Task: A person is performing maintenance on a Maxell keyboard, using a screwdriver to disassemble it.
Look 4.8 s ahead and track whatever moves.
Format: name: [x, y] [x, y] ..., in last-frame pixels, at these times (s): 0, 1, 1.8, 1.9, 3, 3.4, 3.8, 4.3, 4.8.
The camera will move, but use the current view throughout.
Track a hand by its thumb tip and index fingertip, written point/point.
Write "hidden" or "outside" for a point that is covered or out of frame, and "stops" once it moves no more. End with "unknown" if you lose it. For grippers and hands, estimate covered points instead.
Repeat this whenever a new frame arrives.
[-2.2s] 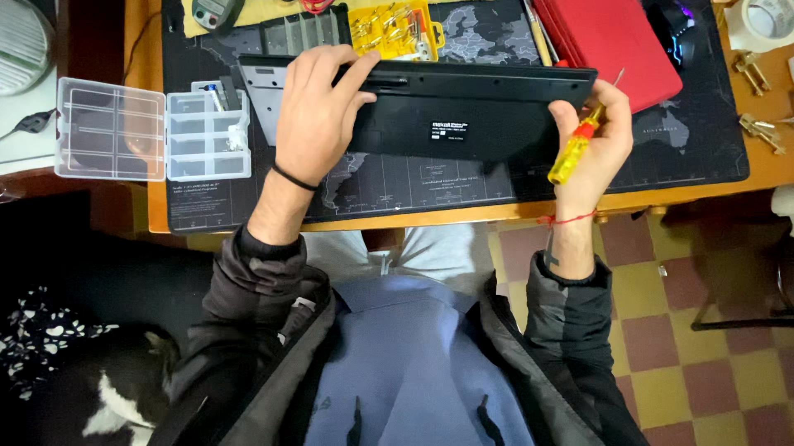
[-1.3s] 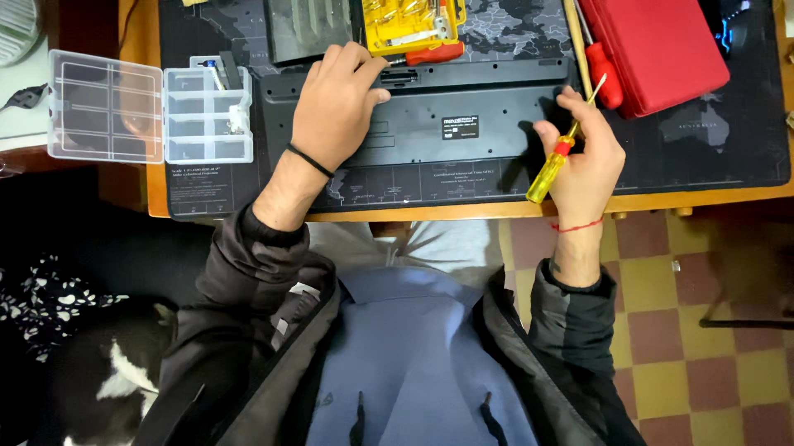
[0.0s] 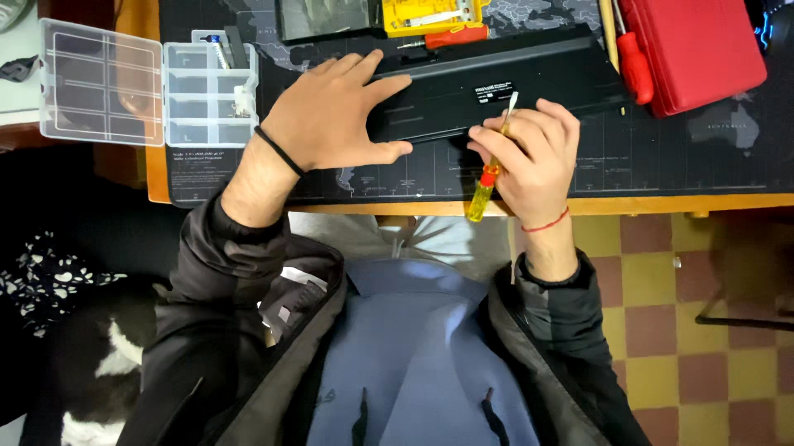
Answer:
black Maxell keyboard: [453, 89] [455, 81] [458, 80] [459, 80] [467, 76] [462, 84] [452, 87] [444, 88] [431, 91]
yellow-handled flathead screwdriver: [490, 171] [481, 150] [475, 156] [475, 156] [502, 143] [539, 147] [538, 149] [531, 153] [516, 163]
left hand: [405, 150]/[405, 79] [392, 150]/[378, 99] [409, 121]/[387, 87] [409, 123]/[385, 88] [405, 111]/[378, 89] [394, 112]/[376, 85] [390, 110]/[374, 86] [383, 113]/[369, 84] [480, 123]/[472, 87]
right hand: [470, 132]/[473, 132] [462, 116]/[477, 114] [457, 121]/[468, 117] [456, 122]/[468, 119] [486, 103]/[500, 97] [530, 107]/[541, 99] [533, 106]/[542, 107] [526, 113]/[534, 115] [525, 115]/[520, 127]

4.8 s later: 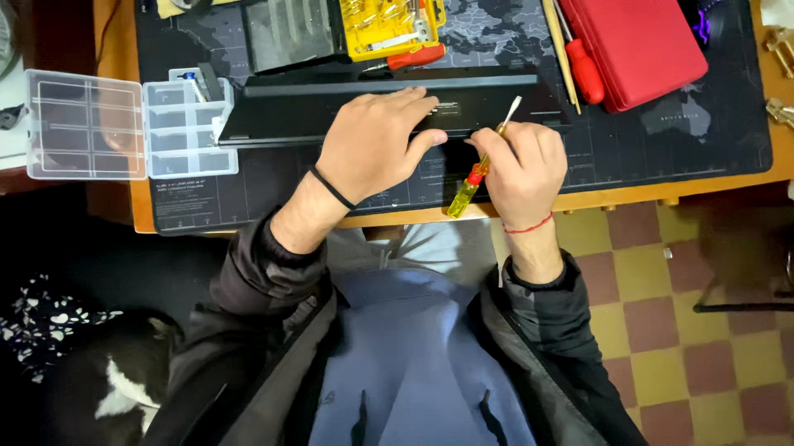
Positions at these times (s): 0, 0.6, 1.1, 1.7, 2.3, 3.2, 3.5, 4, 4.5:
black Maxell keyboard: [395, 109] [393, 110] [395, 109] [394, 101] [393, 96] [391, 97] [396, 92] stops
yellow-handled flathead screwdriver: [480, 168] [476, 174] [479, 170] [506, 187] [548, 170] [512, 161] [483, 178] [478, 180] [546, 151]
left hand: [443, 135]/[434, 102] [426, 132]/[416, 97] [403, 138]/[376, 111] [404, 125]/[364, 120] [403, 119]/[359, 117] [404, 117]/[360, 118] [408, 108]/[363, 117] stops
right hand: [483, 124]/[479, 135] [474, 134]/[475, 136] [476, 127]/[480, 137] [479, 163]/[477, 131] [487, 150]/[513, 150] [480, 131]/[489, 139] [467, 148]/[478, 151] [464, 146]/[472, 168] [513, 126]/[519, 127]

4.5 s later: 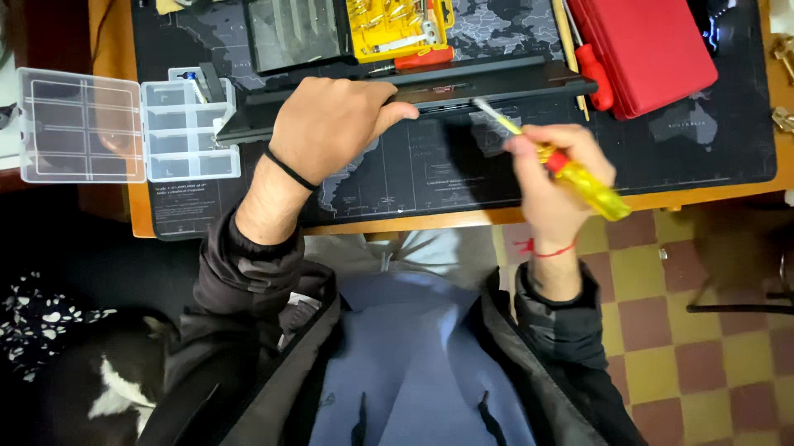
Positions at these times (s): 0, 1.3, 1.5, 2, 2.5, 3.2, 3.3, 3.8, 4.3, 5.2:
yellow-handled flathead screwdriver: [555, 160] [565, 156] [543, 183] [528, 189] [575, 172] [632, 154] [647, 135] [659, 90] [622, 78] [582, 177]
right hand: [521, 134]/[528, 135] [523, 132]/[546, 132] [517, 153]/[527, 142] [509, 161]/[527, 152] [548, 142]/[557, 147] [579, 119]/[587, 109] [580, 117]/[583, 112] [593, 97]/[572, 109] [564, 99]/[567, 112] [545, 128]/[559, 125]

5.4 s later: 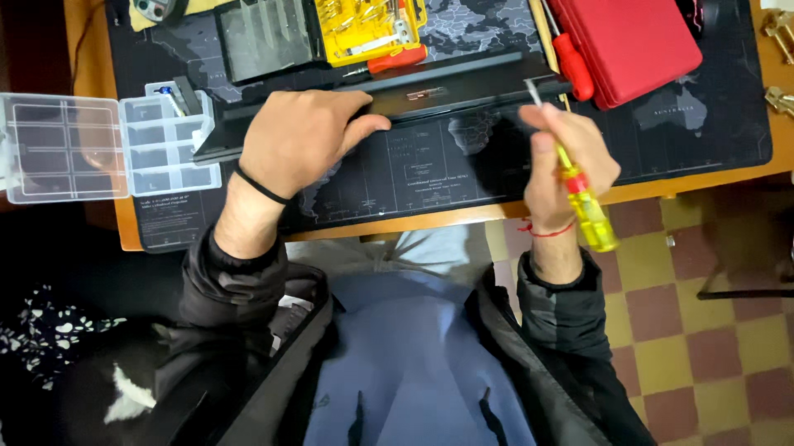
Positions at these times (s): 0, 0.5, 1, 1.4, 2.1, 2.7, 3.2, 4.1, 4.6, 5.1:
black Maxell keyboard: [382, 102] [397, 108] [393, 116] [391, 111] [371, 119] [381, 128] [384, 141] [402, 125] [418, 112] [408, 113]
yellow-handled flathead screwdriver: [572, 177] [434, 169] [452, 155] [454, 161] [367, 203] [392, 205] [419, 221] [453, 202] [471, 189] [471, 184]
left hand: [386, 123]/[345, 126] [404, 144]/[384, 112] [304, 184]/[297, 144] [305, 175]/[291, 152] [310, 177]/[289, 154] [281, 182]/[270, 177] [297, 207]/[294, 207] [336, 258]/[347, 239] [346, 209]/[351, 197] [348, 210]/[356, 207]
right hand: [544, 135]/[543, 110] [407, 143]/[414, 124] [416, 133]/[422, 120] [413, 141]/[415, 100] [327, 179]/[325, 161] [364, 177]/[368, 159] [395, 192]/[404, 179] [436, 157]/[427, 142] [446, 145]/[447, 128] [447, 136]/[445, 116]

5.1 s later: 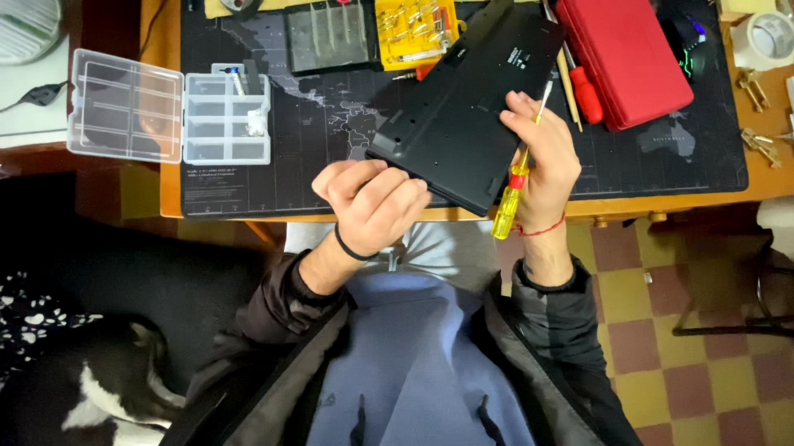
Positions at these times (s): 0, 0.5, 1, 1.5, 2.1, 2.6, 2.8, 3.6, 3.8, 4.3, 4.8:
black Maxell keyboard: [478, 105] [463, 105] [467, 105] [471, 113] [470, 110] [452, 125] [447, 132] [441, 138] [442, 150] [445, 144] [441, 120]
yellow-handled flathead screwdriver: [519, 173] [492, 177] [472, 181] [484, 193] [467, 199] [451, 202] [442, 210] [427, 215] [425, 224] [427, 219] [444, 202]
left hand: [419, 183]/[423, 181] [393, 193]/[400, 190] [399, 215]/[376, 172] [377, 175]/[368, 131] [369, 166]/[363, 114] [336, 162]/[337, 116] [326, 160]/[330, 114] [326, 137]/[330, 114] [318, 149]/[322, 123] [329, 154]/[334, 134] [332, 131]/[331, 110]
right hand: [503, 131]/[501, 115] [480, 148]/[475, 114] [455, 157]/[457, 129] [471, 170]/[473, 141] [456, 169]/[456, 154] [437, 165]/[433, 165] [431, 175]/[422, 177] [420, 177]/[413, 184] [411, 194]/[409, 196] [410, 194]/[407, 189] [412, 191]/[407, 165]

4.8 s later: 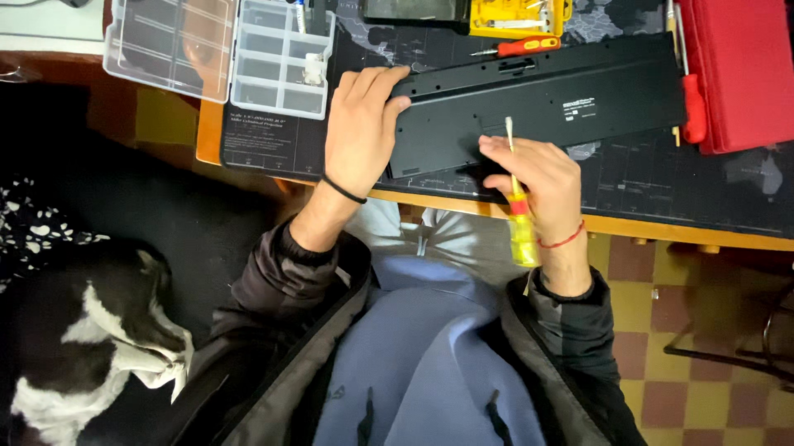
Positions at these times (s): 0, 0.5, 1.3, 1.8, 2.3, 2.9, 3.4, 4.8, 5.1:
yellow-handled flathead screwdriver: [517, 201] [493, 191] [477, 175] [456, 173] [464, 166] [480, 156] [463, 216] [440, 5] [430, 2]
left hand: [403, 94]/[407, 70] [404, 169]/[410, 132] [392, 165]/[410, 90] [401, 165]/[415, 72] [400, 168]/[411, 66] [401, 167]/[411, 67] [398, 168]/[410, 66] [424, 138]/[429, 110] [424, 138]/[426, 109]
right hand: [485, 182]/[482, 150] [441, 183]/[453, 180] [433, 166]/[443, 165] [416, 168]/[431, 167] [421, 165]/[435, 161] [432, 156]/[437, 166] [424, 191]/[434, 186] [477, 2]/outside outside

